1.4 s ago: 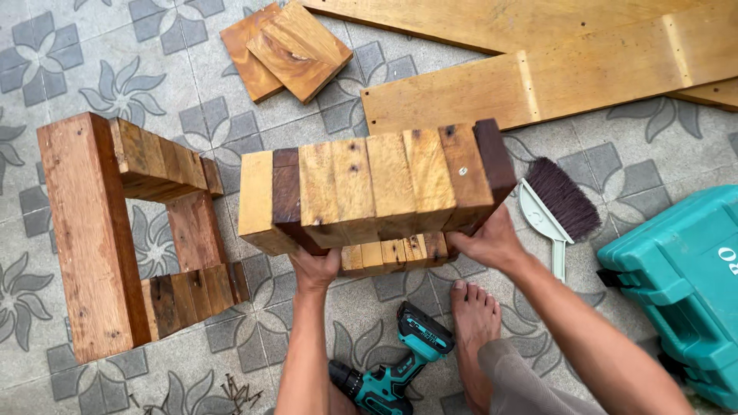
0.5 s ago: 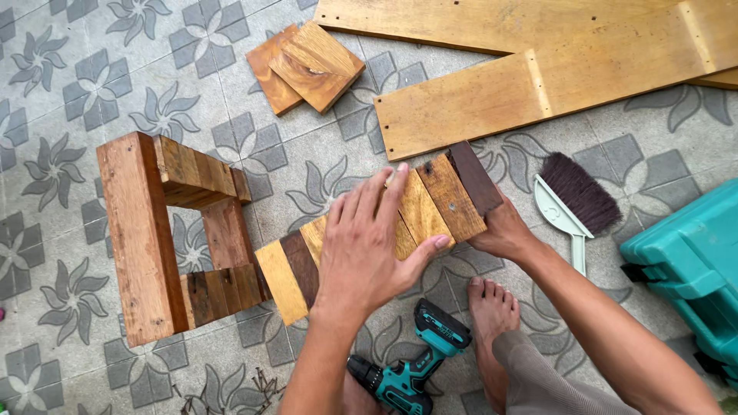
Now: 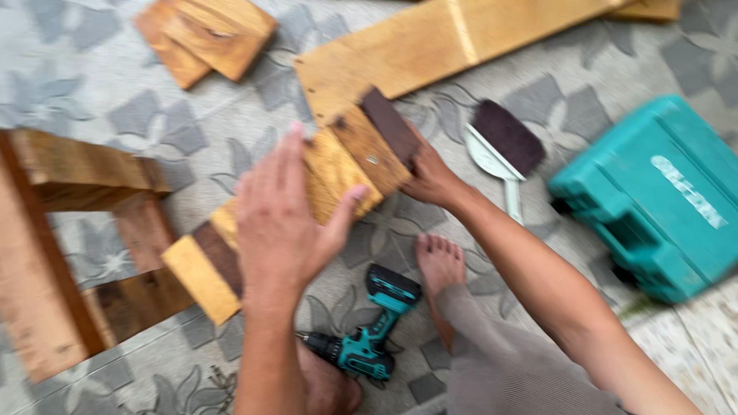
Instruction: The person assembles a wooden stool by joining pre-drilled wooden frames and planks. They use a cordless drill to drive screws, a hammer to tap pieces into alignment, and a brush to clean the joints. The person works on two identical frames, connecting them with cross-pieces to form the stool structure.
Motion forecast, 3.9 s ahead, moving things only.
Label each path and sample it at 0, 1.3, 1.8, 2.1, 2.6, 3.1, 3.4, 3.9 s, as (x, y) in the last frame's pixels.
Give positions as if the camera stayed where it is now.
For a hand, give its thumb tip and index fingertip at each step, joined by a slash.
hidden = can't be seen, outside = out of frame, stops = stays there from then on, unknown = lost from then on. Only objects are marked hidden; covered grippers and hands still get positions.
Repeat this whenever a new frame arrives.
wooden block frame with dark end plank: (297, 207) (285, 206) (293, 202) (297, 203) (291, 173) (279, 160) (275, 160) (268, 161)
pale green hand brush with dark bristles: (503, 154) (503, 154) (503, 154) (503, 154) (500, 141) (382, 129) (442, 126) (439, 144)
left hand: (365, 189)/(289, 127) (334, 176)/(284, 119) (370, 197)/(321, 118) (369, 191)/(320, 115) (332, 156)/(281, 82) (305, 124)/(260, 55) (301, 120)/(256, 53) (303, 133)/(245, 48)
right hand: (378, 172)/(379, 127) (390, 336)/(355, 307) (390, 179)/(394, 172) (396, 164)/(397, 163) (502, 195)/(519, 178) (444, 190)/(440, 187) (473, 189)/(462, 195) (463, 198)/(463, 206)

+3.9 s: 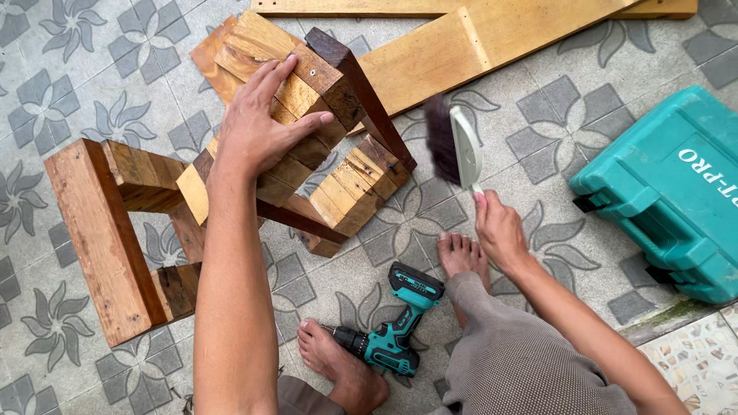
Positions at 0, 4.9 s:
pale green hand brush with dark bristles: (459, 150) (392, 163)
right hand: (481, 198)/(482, 207) (402, 167)/(416, 155)

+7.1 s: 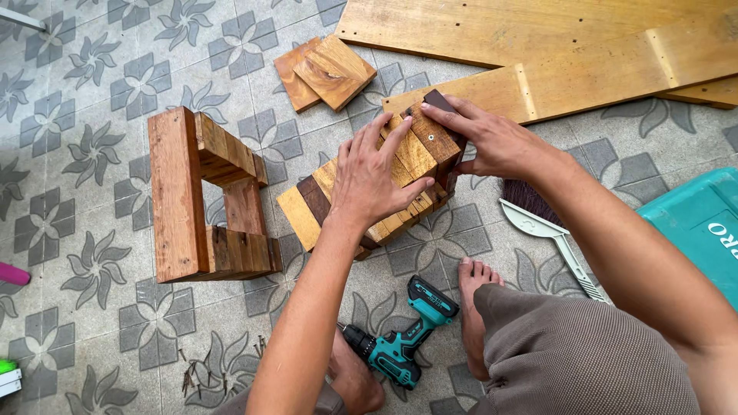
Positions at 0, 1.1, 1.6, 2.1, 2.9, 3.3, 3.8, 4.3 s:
wooden block frame with dark end plank: (375, 179) (368, 218) hidden hidden (373, 183) (380, 166) (379, 161) (381, 160)
claw hammer with blue and black handle: hidden hidden outside outside (565, 131) (478, 250) (440, 218) (434, 218)
left hand: (431, 186)/(407, 114) (104, 343)/(110, 326) outside outside (434, 201)/(383, 114) (423, 188)/(375, 118) stops
right hand: (452, 179)/(425, 100) (369, 139)/(386, 129) unknown

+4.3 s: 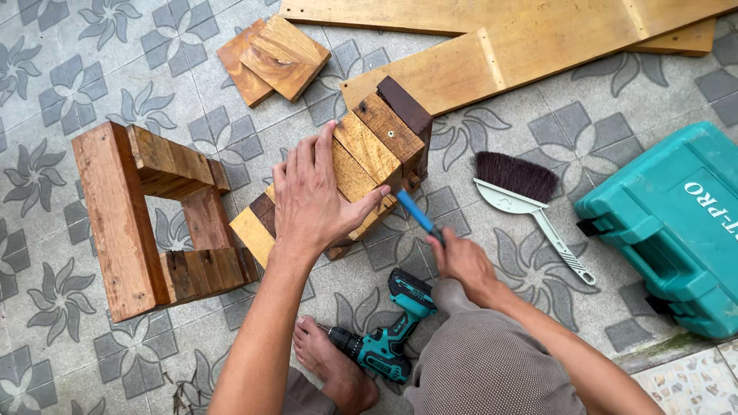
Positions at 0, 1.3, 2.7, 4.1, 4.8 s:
wooden block frame with dark end plank: (337, 171) (340, 165) (345, 160) (333, 149) (318, 167)
claw hammer with blue and black handle: (415, 212) (400, 218) (398, 245) (417, 218) (396, 205)
left hand: (388, 194)/(327, 122) (391, 183)/(329, 114) (393, 178)/(332, 109) (349, 165)/(295, 95) (349, 196)/(289, 122)
right hand: (430, 242)/(446, 246) (418, 236)/(435, 234) (416, 260)/(435, 250) (438, 243)/(458, 241) (407, 227)/(428, 227)

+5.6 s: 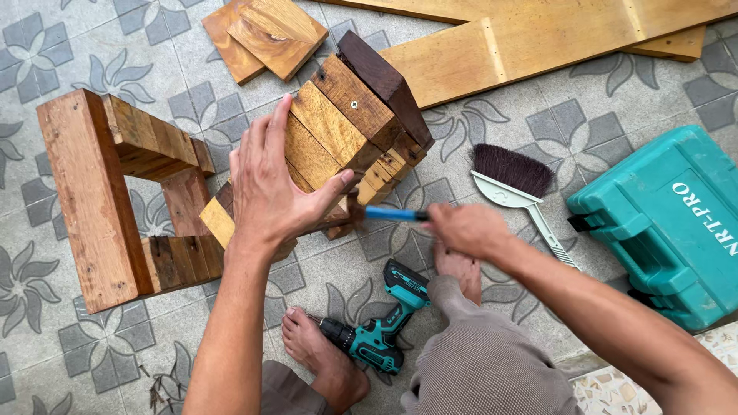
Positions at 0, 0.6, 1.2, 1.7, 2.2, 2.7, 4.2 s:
wooden block frame with dark end plank: (323, 141) (321, 141) (328, 144) (328, 161) (309, 195) (316, 188) (373, 162)
claw hammer with blue and black handle: (392, 213) (386, 207) (382, 204) (436, 226) (512, 136) (420, 80) (402, 24)
left hand: (350, 181)/(282, 95) (351, 182)/(282, 97) (357, 191)/(287, 106) (350, 203)/(279, 124) (300, 258)/(221, 183) (215, 235)/(231, 231) (326, 218)/(317, 213)
right hand: (425, 227)/(445, 223) (418, 225)/(439, 218) (413, 215)/(433, 208) (448, 253)/(466, 256) (490, 154)/(484, 170) (402, 109)/(424, 123) (384, 74)/(411, 78)

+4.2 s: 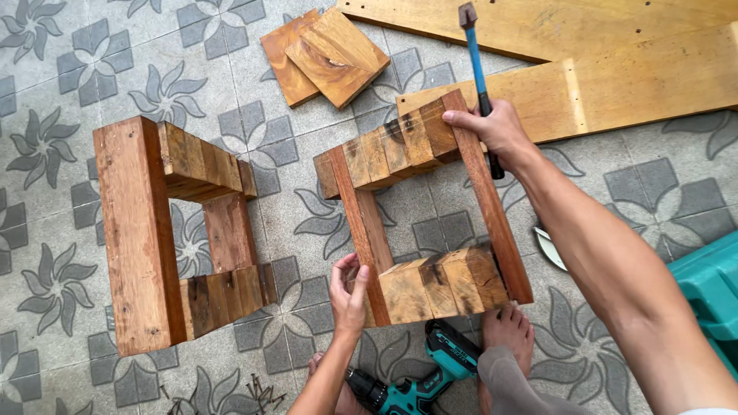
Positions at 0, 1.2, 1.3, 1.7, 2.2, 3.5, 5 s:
wooden block frame with dark end plank: (421, 213) (410, 188) (409, 191) (407, 199) (407, 204) (416, 192) (438, 200)
claw hammer with blue and black handle: (477, 71) (576, 238) (541, 267) (466, 223) (439, 239) (472, 264) (470, 269)
left hand: (361, 267)/(350, 255) (386, 207)/(318, 139) (390, 212)/(319, 141) (403, 228)/(330, 152) (408, 234)/(336, 156) (417, 229)/(343, 154) (441, 246)/(368, 162)
right hand: (449, 121)/(477, 128) (583, 265)/(583, 267) (552, 294)/(559, 289) (474, 255)/(495, 259) (458, 254)/(481, 250) (496, 285)/(525, 282) (495, 290)/(523, 278)

